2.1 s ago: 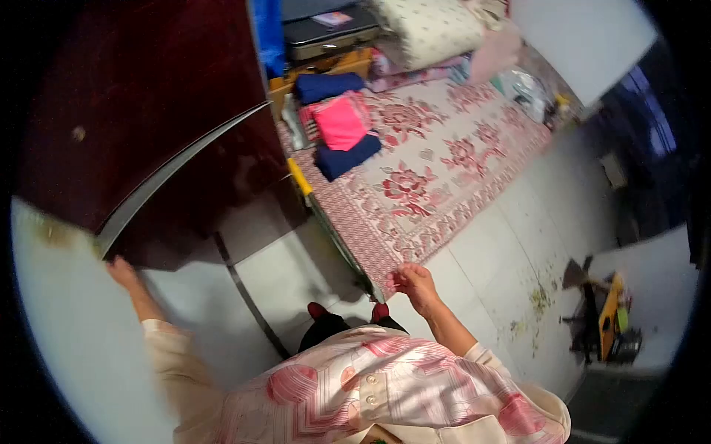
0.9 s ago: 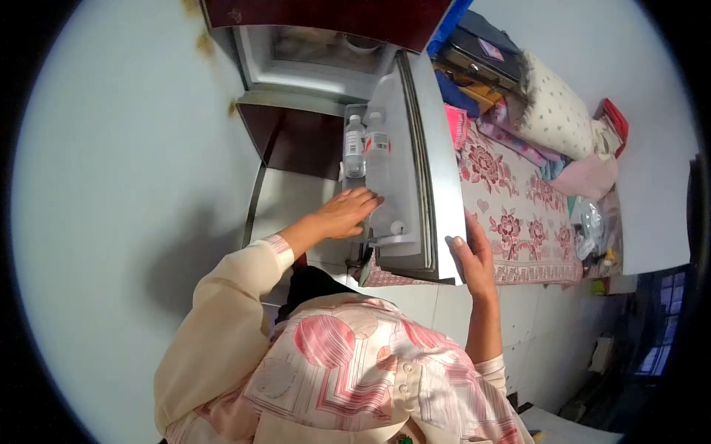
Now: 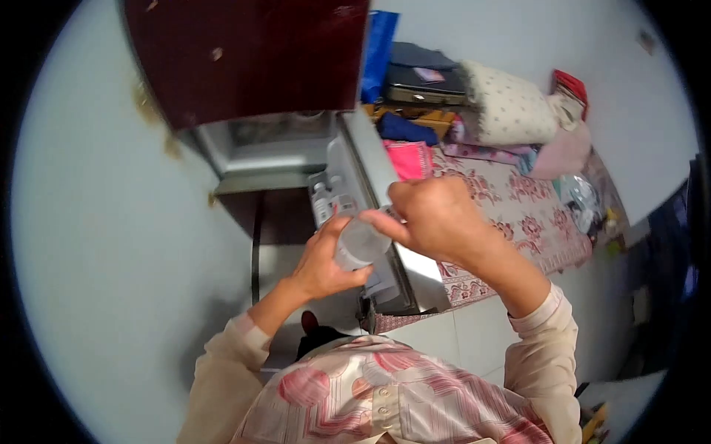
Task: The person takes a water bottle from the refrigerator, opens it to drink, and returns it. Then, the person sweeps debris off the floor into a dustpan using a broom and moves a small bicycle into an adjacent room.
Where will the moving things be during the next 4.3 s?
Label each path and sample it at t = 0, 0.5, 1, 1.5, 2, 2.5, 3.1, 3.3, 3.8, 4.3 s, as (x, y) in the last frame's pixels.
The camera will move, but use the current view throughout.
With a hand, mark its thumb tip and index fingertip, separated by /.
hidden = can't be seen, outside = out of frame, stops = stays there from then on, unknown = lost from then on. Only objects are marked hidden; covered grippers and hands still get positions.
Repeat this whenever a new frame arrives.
maroon middle refrigerator door: (378, 194) (378, 194) (378, 194) (378, 194) (378, 194) (373, 207) (280, 189) (270, 177) (297, 173) (316, 178)
clear plastic water bottle: (359, 244) (425, 273) (380, 360) (361, 339) (361, 331) (319, 311) (137, 294) (100, 270) outside hidden
white bottle cap: (392, 213) (452, 247) (442, 364) (417, 324) (432, 295) (440, 277) hidden hidden hidden hidden
left hand: (367, 271)/(359, 224) (395, 309)/(413, 253) (331, 362)/(400, 357) (336, 374)/(388, 338) (356, 351)/(402, 305) (319, 360)/(343, 275) (193, 334)/(156, 265) (152, 292)/(101, 237) (130, 392)/(91, 387) unknown
right hand: (373, 216)/(411, 210) (446, 253)/(472, 241) (450, 363)/(471, 335) (416, 326)/(431, 305) (416, 324)/(435, 291) (447, 259)/(432, 273) (211, 254)/(213, 244) (183, 203)/(188, 197) (190, 208)/(201, 198) (193, 212)/(202, 203)

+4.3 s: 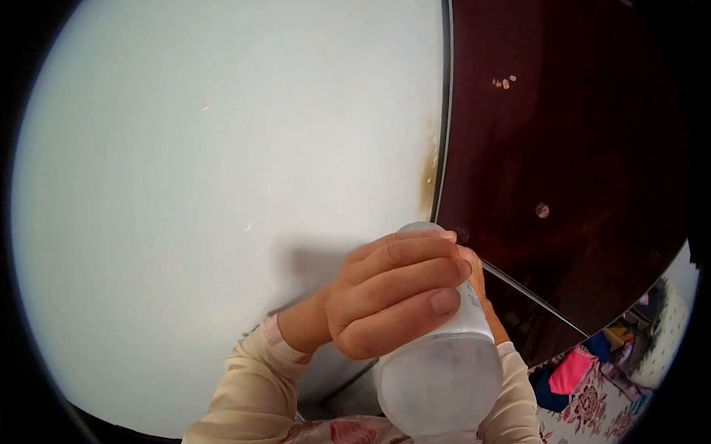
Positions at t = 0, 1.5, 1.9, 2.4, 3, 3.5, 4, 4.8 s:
maroon middle refrigerator door: (522, 316) (543, 338) (545, 330) (545, 322) (545, 314) (536, 311) (494, 309) (453, 327)
clear plastic water bottle: (439, 350) (465, 267) (469, 248) (470, 233) (462, 208) (433, 237) (378, 214) (430, 280)
white bottle cap: hidden hidden hidden hidden hidden hidden (424, 315) (471, 263)
left hand: (458, 314)/(447, 292) (474, 257)/(479, 213) (474, 215)/(471, 193) (472, 201)/(471, 183) (465, 181)/(462, 164) (441, 215)/(437, 185) (393, 236)/(379, 200) (425, 290)/(444, 271)

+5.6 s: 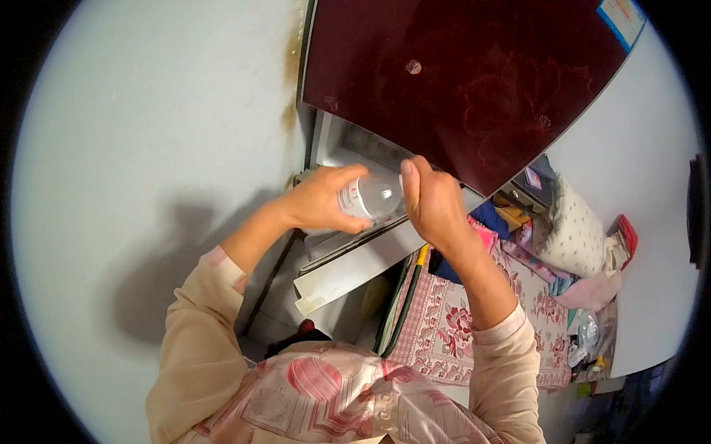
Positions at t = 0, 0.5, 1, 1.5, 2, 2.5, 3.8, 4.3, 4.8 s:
maroon middle refrigerator door: (375, 255) (375, 255) (375, 255) (375, 255) (375, 255) (375, 255) (375, 255) (406, 244) (436, 218)
clear plastic water bottle: (367, 198) (365, 189) (365, 209) (356, 207) (354, 204) (347, 232) (373, 225) (360, 223) hidden
white bottle cap: (402, 186) (394, 176) (406, 197) (399, 199) (383, 195) hidden (392, 213) (381, 208) hidden
left hand: (360, 223)/(367, 184) (363, 210)/(359, 165) (359, 228)/(357, 180) (355, 227)/(351, 182) (347, 225)/(345, 181) (342, 259)/(363, 226) (370, 240)/(363, 215) (354, 224)/(349, 208) (306, 236)/(302, 222)
right hand: (400, 174)/(413, 181) (398, 161)/(409, 175) (395, 194)/(420, 214) (394, 202)/(409, 201) (379, 192)/(390, 195) (363, 207)/(368, 198) (403, 229)/(407, 214) (376, 275)/(378, 250) (425, 240)/(428, 220)

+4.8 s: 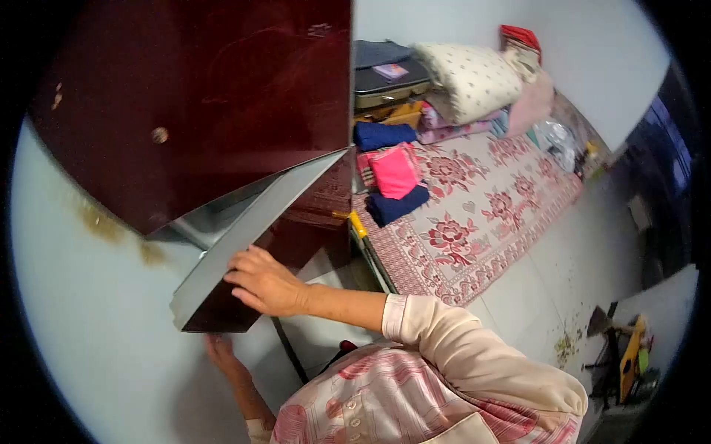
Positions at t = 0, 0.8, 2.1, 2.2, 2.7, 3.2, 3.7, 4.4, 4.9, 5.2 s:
maroon middle refrigerator door: (278, 239) (273, 203) hidden hidden hidden hidden hidden hidden hidden hidden
left hand: (215, 339)/(211, 330) (211, 224)/(209, 229) (536, 299)/(532, 298) (542, 286)/(538, 285) (593, 248)/(589, 248) (627, 267)/(623, 268) (619, 245)/(617, 244) (645, 235)/(644, 235) (653, 242)/(651, 241) (657, 258)/(656, 257)
right hand: (240, 295)/(230, 279) (596, 307)/(584, 298) (639, 328)/(637, 328) (622, 321)/(620, 321) (572, 356)/(569, 358) (614, 334)/(612, 335) (623, 304)/(623, 304) (636, 279)/(635, 281) (661, 269)/(659, 270) (649, 283)/(649, 283)

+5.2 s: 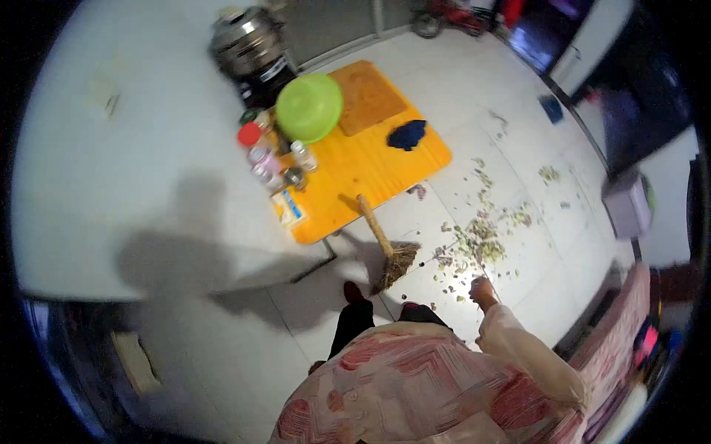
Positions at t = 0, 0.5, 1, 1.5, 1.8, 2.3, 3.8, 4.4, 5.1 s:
straw broom with wooden handle: (387, 246) (387, 246) (395, 233) (419, 245) (431, 256) (452, 354) (404, 423) (510, 385) (539, 349)
left hand: (326, 359)/(325, 359) (344, 233)/(341, 222) (367, 178)/(354, 165) (398, 193)/(393, 184) (411, 218)/(401, 214) (448, 325)/(439, 321) (429, 348)/(425, 342) (492, 365)/(485, 364) (513, 339)/(505, 339)
right hand: (466, 286)/(465, 287) (427, 379)/(424, 379) (391, 395)/(386, 395) (378, 397)/(373, 396) (382, 396)/(378, 394) (424, 402)/(419, 397) (401, 407)/(399, 409) (483, 411)/(485, 406) (524, 358)/(524, 359)

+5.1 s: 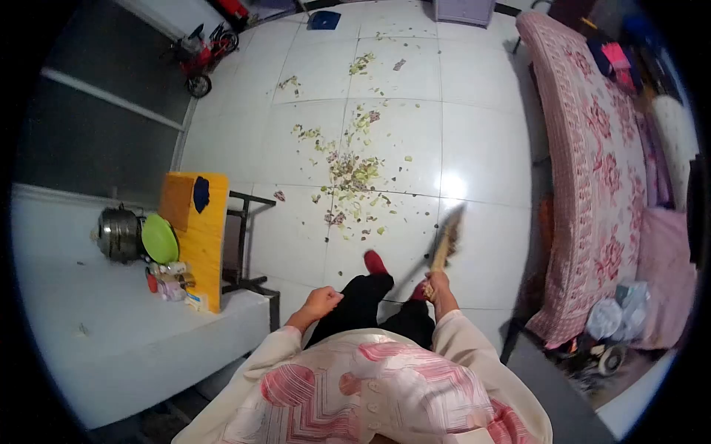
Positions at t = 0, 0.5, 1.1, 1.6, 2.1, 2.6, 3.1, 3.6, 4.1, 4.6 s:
straw broom with wooden handle: (444, 246) (446, 171) (445, 68) outside outside outside outside outside (291, 5) (350, 1)
blue long-handled dustpan: (323, 20) (323, 20) (323, 20) (323, 20) (323, 20) (323, 20) outside outside outside outside
left hand: (340, 294)/(335, 298) (284, 231)/(285, 236) (349, 44)/(347, 40) (298, 3)/(295, 2) outside outside outside outside outside outside
right hand: (430, 271)/(431, 272) (447, 216)/(449, 216) (445, 82)/(446, 84) (378, 2)/(382, 6) outside outside outside outside (284, 4)/(284, 3) outside

